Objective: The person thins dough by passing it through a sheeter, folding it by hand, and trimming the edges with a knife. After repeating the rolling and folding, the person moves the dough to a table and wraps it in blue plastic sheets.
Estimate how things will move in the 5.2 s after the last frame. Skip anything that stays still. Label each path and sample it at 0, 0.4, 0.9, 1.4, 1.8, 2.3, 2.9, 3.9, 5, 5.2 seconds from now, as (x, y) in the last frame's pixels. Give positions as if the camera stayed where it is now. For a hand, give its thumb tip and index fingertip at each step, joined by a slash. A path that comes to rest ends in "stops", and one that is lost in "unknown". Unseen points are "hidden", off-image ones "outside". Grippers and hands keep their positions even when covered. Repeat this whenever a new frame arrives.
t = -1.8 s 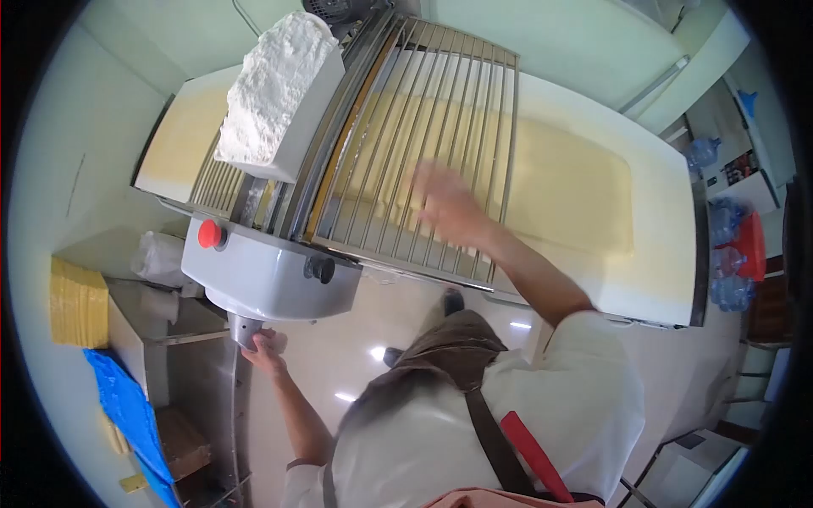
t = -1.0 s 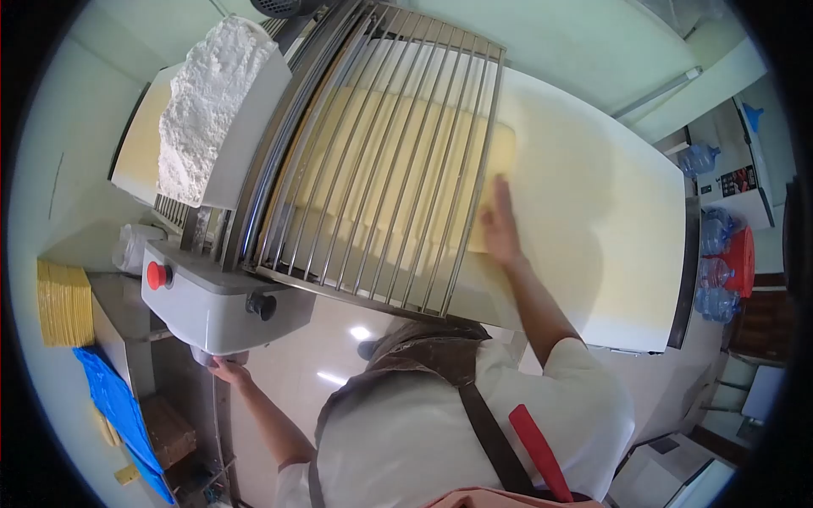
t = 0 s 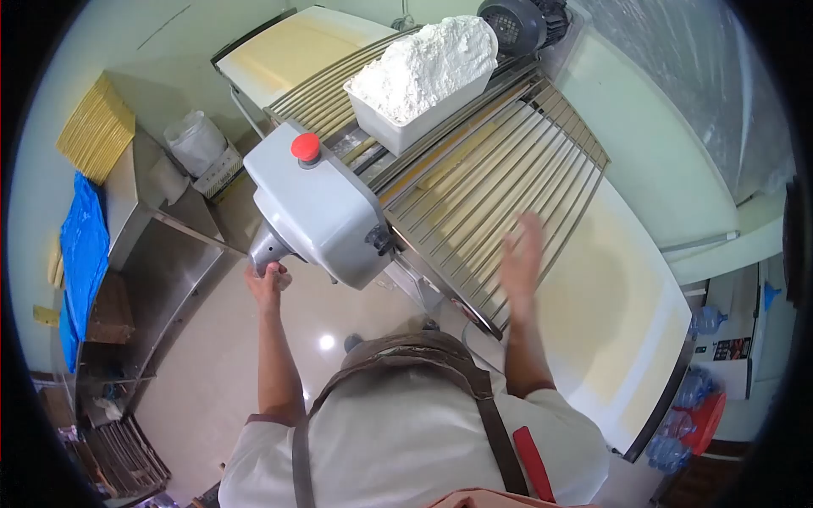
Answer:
pale yellow dough sheet: (455, 171) (455, 171) (455, 171) (455, 171) (455, 171) (455, 171) (455, 171) (530, 251) (651, 341) (648, 315)
gray sheeter adjustment handle: (264, 248) (282, 245) (290, 241) (287, 241) (291, 239) (288, 241) (280, 254) hidden hidden hidden
left hand: (274, 261)/(275, 260) (282, 262)/(279, 257) (284, 265)/(278, 262) (279, 269)/(275, 264) (283, 264)/(276, 262) (279, 266)/(277, 260) (270, 265)/(239, 249) (607, 255)/(618, 248) (723, 293)/(714, 294) (720, 233)/(713, 242)
right hand: (505, 237)/(518, 217) (409, 199)/(390, 194) (406, 196)/(383, 191) (279, 200)/(271, 157) (282, 197)/(274, 151) (362, 196)/(374, 167) (565, 261)/(575, 249) (575, 299)/(599, 294) (669, 398)/(681, 395) (681, 376)/(695, 367)

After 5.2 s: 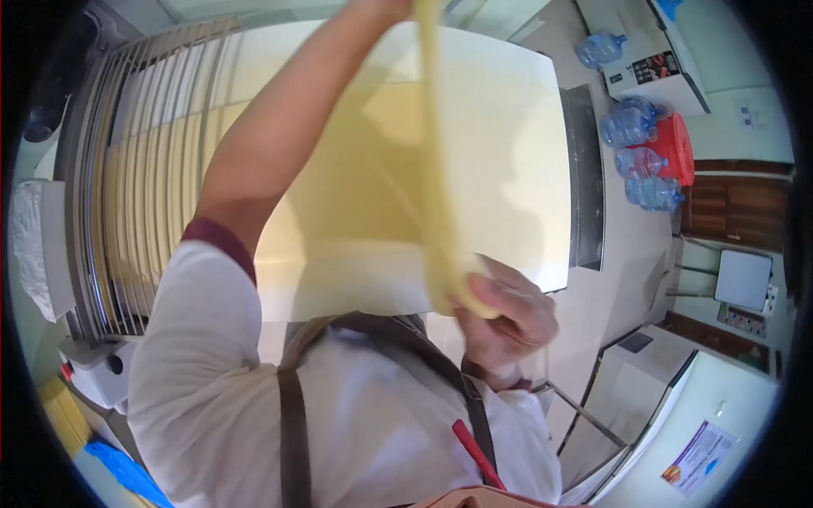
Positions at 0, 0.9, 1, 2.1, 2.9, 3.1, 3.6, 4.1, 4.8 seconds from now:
pale yellow dough sheet: (356, 171) (297, 183) (298, 174) (353, 172) (412, 173) (410, 174) (307, 202) (245, 208) (302, 191)
left hand: outside (68, 364)/(59, 358) (68, 363)/(58, 356) (391, 232)/(391, 217) (400, 212)/(392, 180) (416, 207)/(407, 168) (301, 291)/(272, 279) (252, 270)/(253, 265) (356, 280)/(364, 268)
right hand: (455, 293)/(469, 277) (422, 190)/(431, 154) (433, 189)/(443, 153) (366, 67)/(388, 70) (493, 102)/(510, 72) (521, 114)/(537, 92) (487, 126)/(490, 96) (225, 121)/(240, 113) (343, 68)/(351, 64)

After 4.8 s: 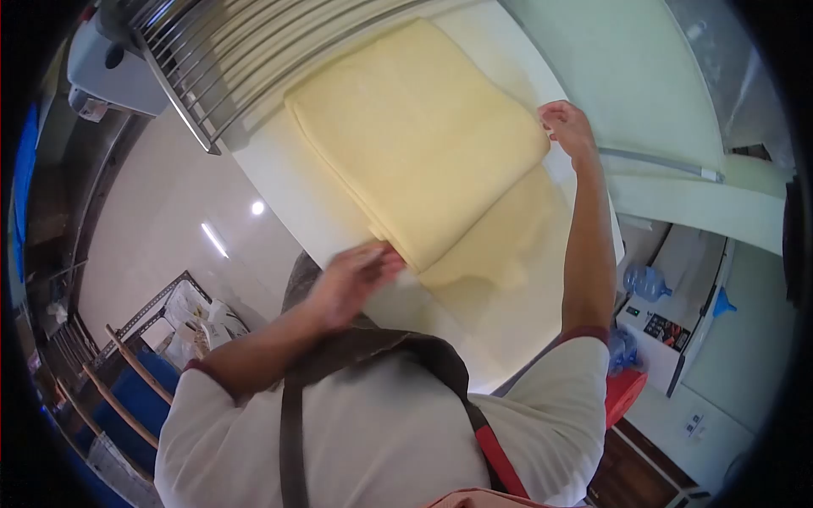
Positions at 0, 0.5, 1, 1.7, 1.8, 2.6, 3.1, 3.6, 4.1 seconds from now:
pale yellow dough sheet: (417, 140) (396, 134) (611, 282) (540, 299) (544, 299) (542, 321) (536, 314) (524, 286) (507, 272)
left hand: (380, 248)/(392, 246) (315, 125)/(321, 123) (586, 360)/(590, 340) (604, 292)/(598, 282) (604, 291)/(597, 280) (580, 311)/(602, 291) (556, 334)/(581, 315) (536, 329)/(561, 319) (456, 238)/(485, 214)
right hand: (538, 110)/(541, 114) (426, 39)/(454, 32) (665, 277)/(653, 228) (573, 330)/(582, 314) (571, 324)/(590, 310) (534, 369)/(552, 349) (507, 372)/(520, 363) (491, 353)/(507, 347) (454, 299)/(472, 300)

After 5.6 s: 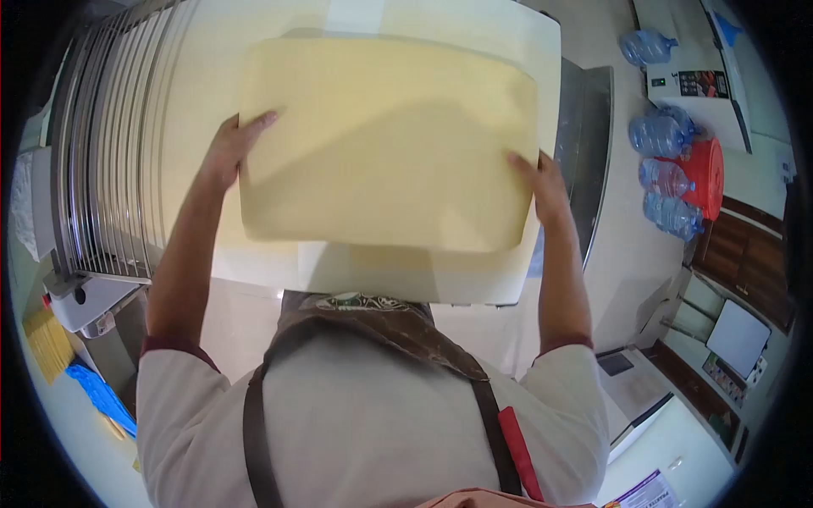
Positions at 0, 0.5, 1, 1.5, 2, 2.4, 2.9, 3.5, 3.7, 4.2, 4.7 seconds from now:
pale yellow dough sheet: (387, 144) (384, 145) (224, 242) (202, 349) (173, 372) (159, 383) (133, 379) (119, 374) (119, 378) (117, 380) (111, 383)
left hand: (274, 114)/(275, 113) (274, 137)/(282, 124) (130, 402)/(137, 367) (228, 445)/(226, 430) (198, 451)/(196, 439) (163, 443)/(161, 433) (118, 420)/(117, 412) (117, 411)/(116, 403) (117, 409)/(115, 401) (113, 411)/(111, 402) (99, 406)/(97, 403)
right hand: (511, 155)/(515, 149) (540, 177)/(540, 155) (406, 178)/(427, 144) (209, 313)/(210, 290) (156, 343)/(156, 330) (145, 358)/(145, 347) (120, 366)/(121, 358) (94, 371)/(96, 366) (92, 373)/(95, 370) (89, 382)/(92, 382) (89, 385)/(86, 376)

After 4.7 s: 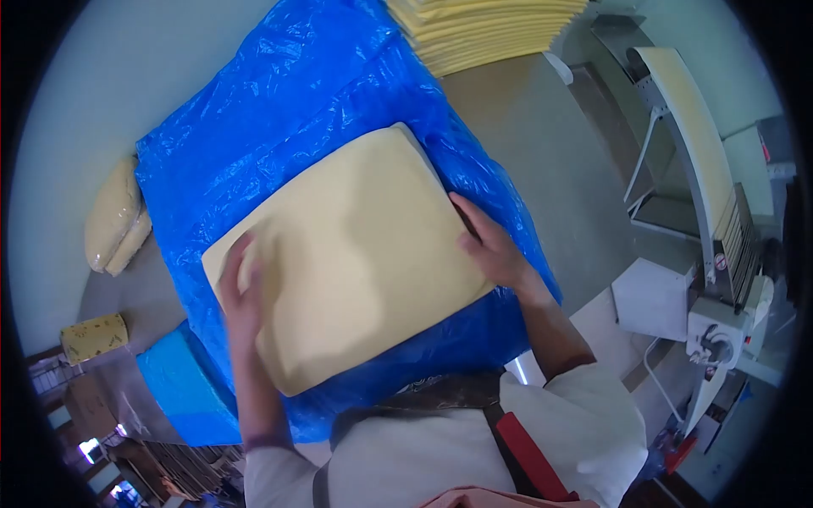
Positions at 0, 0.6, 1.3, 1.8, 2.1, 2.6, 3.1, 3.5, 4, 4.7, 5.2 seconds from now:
pale yellow dough sheet: (349, 257) (343, 261) (328, 251) (335, 253) stops
blue plastic sheet: (349, 241) (349, 241) (349, 241) (349, 241) (349, 241) (342, 271) (343, 284) (349, 292) (333, 282) (364, 299) (365, 280)
left hand: (257, 263)/(248, 238) (413, 121)/(392, 133) (425, 147)/(387, 120) (489, 257)/(468, 211) (491, 295)/(495, 248) (454, 405)/(467, 389) (397, 409)/(420, 395) (350, 434)/(354, 429) (302, 440)/(311, 431) (234, 372)/(229, 355) (309, 349)/(272, 320)
right hand: (454, 239)/(456, 198) (445, 232)/(443, 180) (476, 275)/(469, 244) (527, 265)/(531, 252) (521, 270)/(527, 262) (537, 319)/(533, 307) (500, 341)/(499, 324) (471, 390)/(462, 387) (510, 333)/(490, 329) (403, 382)/(372, 351) (256, 94)/(251, 92)

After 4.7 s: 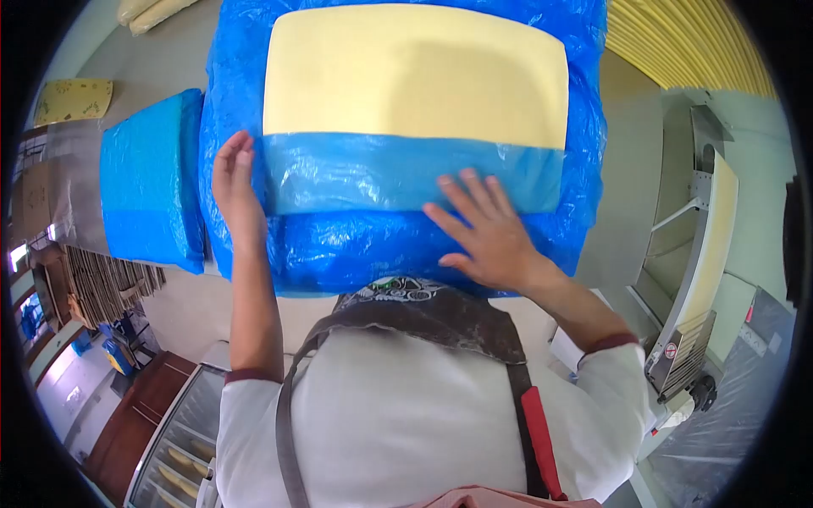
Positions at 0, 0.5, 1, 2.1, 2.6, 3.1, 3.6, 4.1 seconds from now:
pale yellow dough sheet: (417, 102) (417, 102) (417, 102) (417, 102) (411, 97) (403, 87) (406, 98) (227, 182)
blue plastic sheet: (413, 159) (418, 144) (483, 118) (412, 145) (414, 130) (399, 135) (400, 144) (258, 196)
left hand: (239, 152)/(240, 133) (361, 162)/(340, 107) (341, 150)/(320, 104) (218, 291)/(208, 281) (424, 33)/(407, 19) (299, 40)/(307, 38) (303, 120)/(297, 114) (125, 252)/(130, 225)
right hand: (445, 253)/(438, 199) outside (620, 469)/(617, 463) (612, 293)/(615, 290) (439, 39)/(432, 9) (541, 55)/(516, 30) (524, 137)/(532, 115) (304, 229)/(349, 148)

